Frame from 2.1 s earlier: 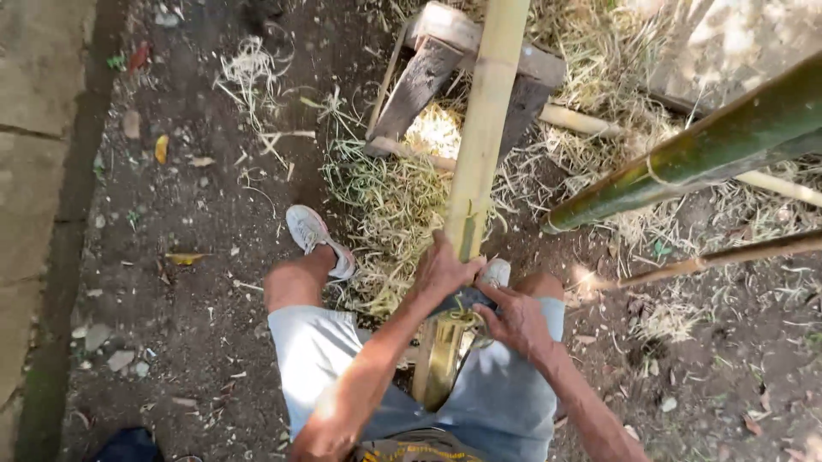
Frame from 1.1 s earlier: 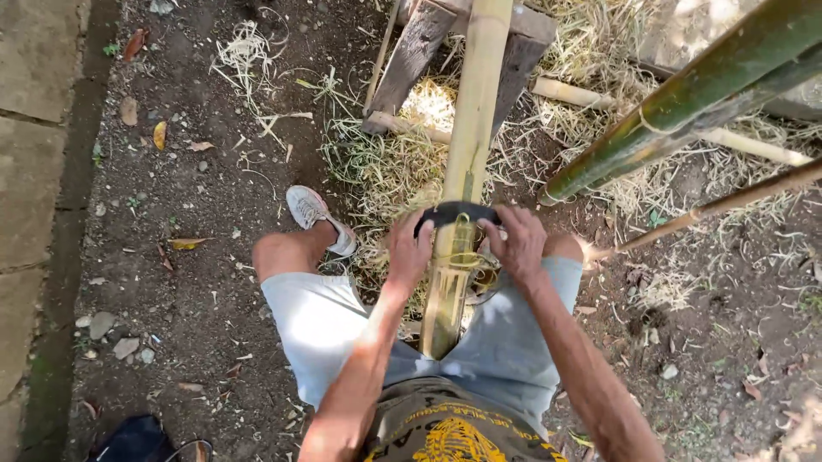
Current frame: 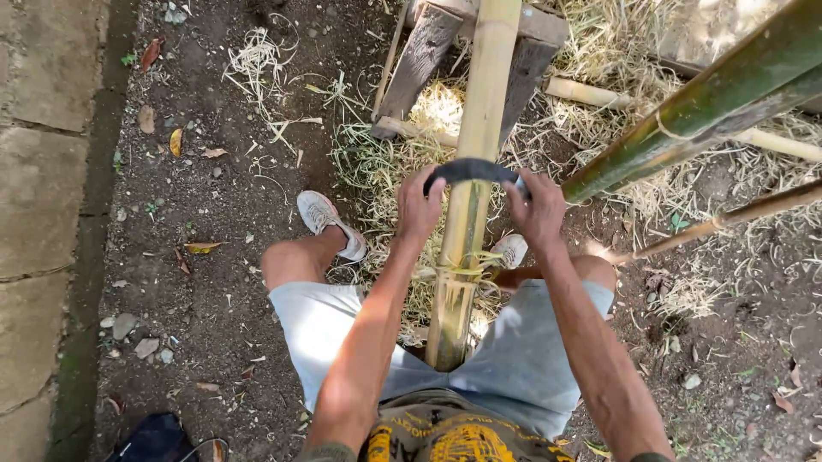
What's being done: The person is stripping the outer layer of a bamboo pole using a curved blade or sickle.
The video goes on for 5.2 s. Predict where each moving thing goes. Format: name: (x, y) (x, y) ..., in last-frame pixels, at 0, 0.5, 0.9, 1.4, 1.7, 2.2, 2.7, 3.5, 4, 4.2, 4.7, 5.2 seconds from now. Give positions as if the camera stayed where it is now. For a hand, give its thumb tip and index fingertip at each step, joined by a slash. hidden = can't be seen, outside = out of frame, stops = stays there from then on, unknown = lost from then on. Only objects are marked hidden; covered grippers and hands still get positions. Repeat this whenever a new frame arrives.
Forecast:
curved dark sickle: (473, 168) (456, 266) (476, 144) (458, 240) (458, 257) (478, 150) (454, 273) (471, 220) (467, 227) (473, 171) (464, 247) (475, 198)
left hand: (437, 180)/(439, 175) (422, 272)/(419, 264) (443, 160)/(439, 150) (426, 254)/(420, 240) (429, 262)/(420, 247) (442, 167)/(444, 165) (425, 294)/(416, 279) (433, 235)/(428, 220) (429, 242)/(425, 229) (437, 186)/(433, 172) (430, 262)/(426, 248) (439, 215)/(438, 207)
right hand: (506, 181)/(518, 174) (498, 276)/(506, 258) (506, 158)/(516, 147) (493, 251)/(501, 237) (495, 272)/(505, 255) (507, 163)/(515, 163) (493, 288)/(504, 277) (499, 233)/(509, 220) (500, 237)/(497, 224) (500, 183)/(508, 174) (497, 260)/(503, 248) (503, 208)/(506, 203)

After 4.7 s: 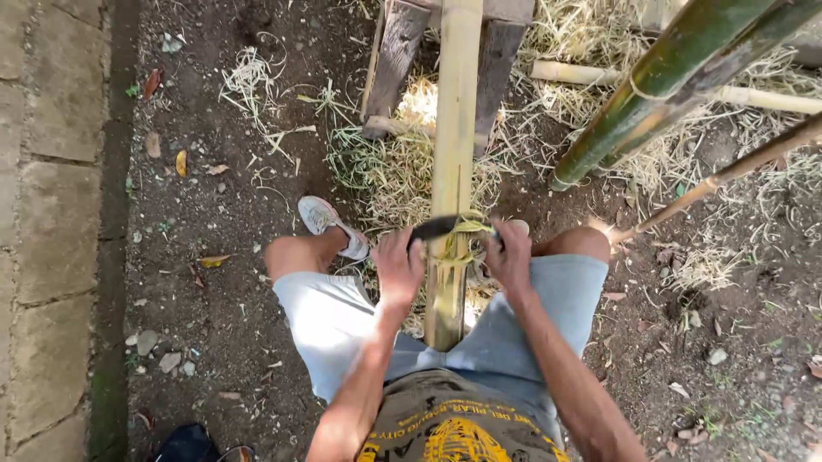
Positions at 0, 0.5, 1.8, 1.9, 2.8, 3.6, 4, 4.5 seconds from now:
curved dark sickle: (450, 225) (458, 175) (456, 164) (459, 142) (446, 221) (450, 204) (441, 258) hidden
left hand: (416, 242)/(411, 229) (423, 196)/(422, 189) (421, 188)/(417, 172) (423, 163)/(419, 147) (413, 234)/(417, 216) (413, 220)/(415, 203) (405, 276)/(397, 250) (426, 263)/(431, 258)
right hand: (485, 234)/(489, 222) (487, 182)/(491, 178) (486, 173)/(494, 161) (489, 153)/(491, 147) (487, 239)/(495, 225) (478, 224)/(489, 214) (480, 277)/(485, 267) (466, 252)/(471, 266)

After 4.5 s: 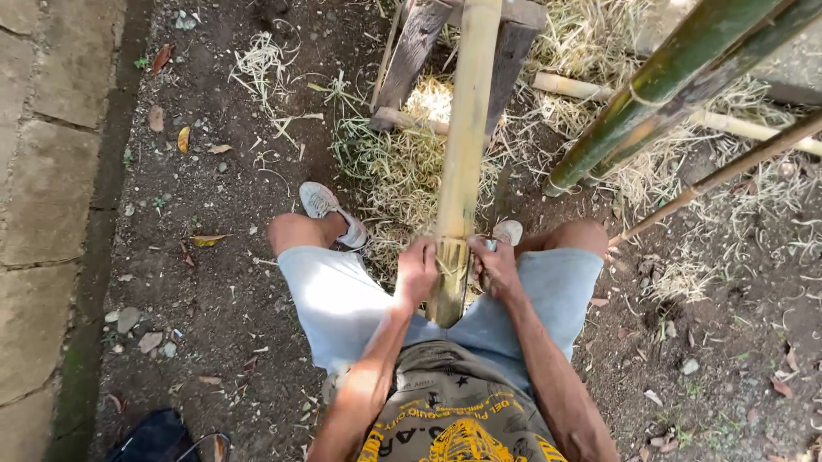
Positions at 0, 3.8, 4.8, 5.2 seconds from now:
partly stripped pale bamboo pole: (462, 157) (452, 180) stops
left hand: (431, 246)/(437, 242) (280, 430)/(269, 433) (474, 274)/(438, 264) (474, 278)/(443, 262)
right hand: (470, 239)/(473, 253) (438, 200)/(469, 192) (442, 188)/(474, 180) (447, 190)/(481, 183)

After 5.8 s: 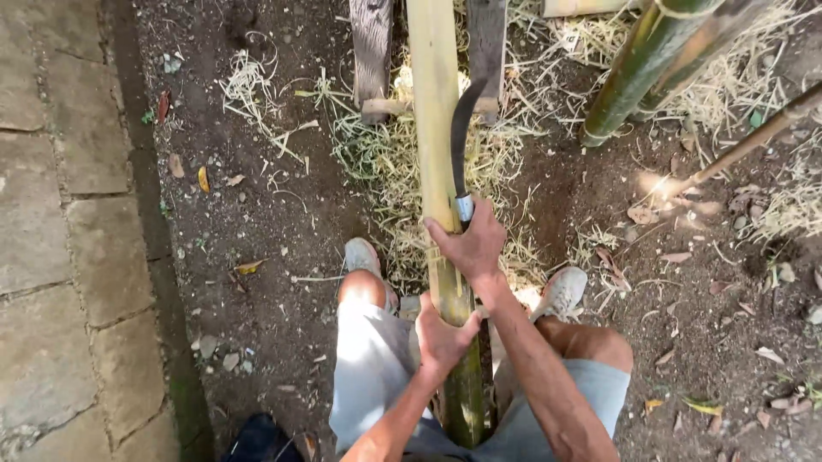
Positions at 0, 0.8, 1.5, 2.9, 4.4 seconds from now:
curved dark sickle: (459, 144) (471, 155) (483, 153) (439, 251) (434, 278)
left hand: (479, 311)/(447, 294) (480, 323)/(449, 300) (483, 323)/(450, 301) (407, 264)/(404, 262) (403, 290)/(398, 293)
right hand: (427, 221)/(466, 200) (437, 225)/(473, 216) (445, 220)/(481, 216) (475, 264)/(488, 257) (466, 282)/(477, 280)

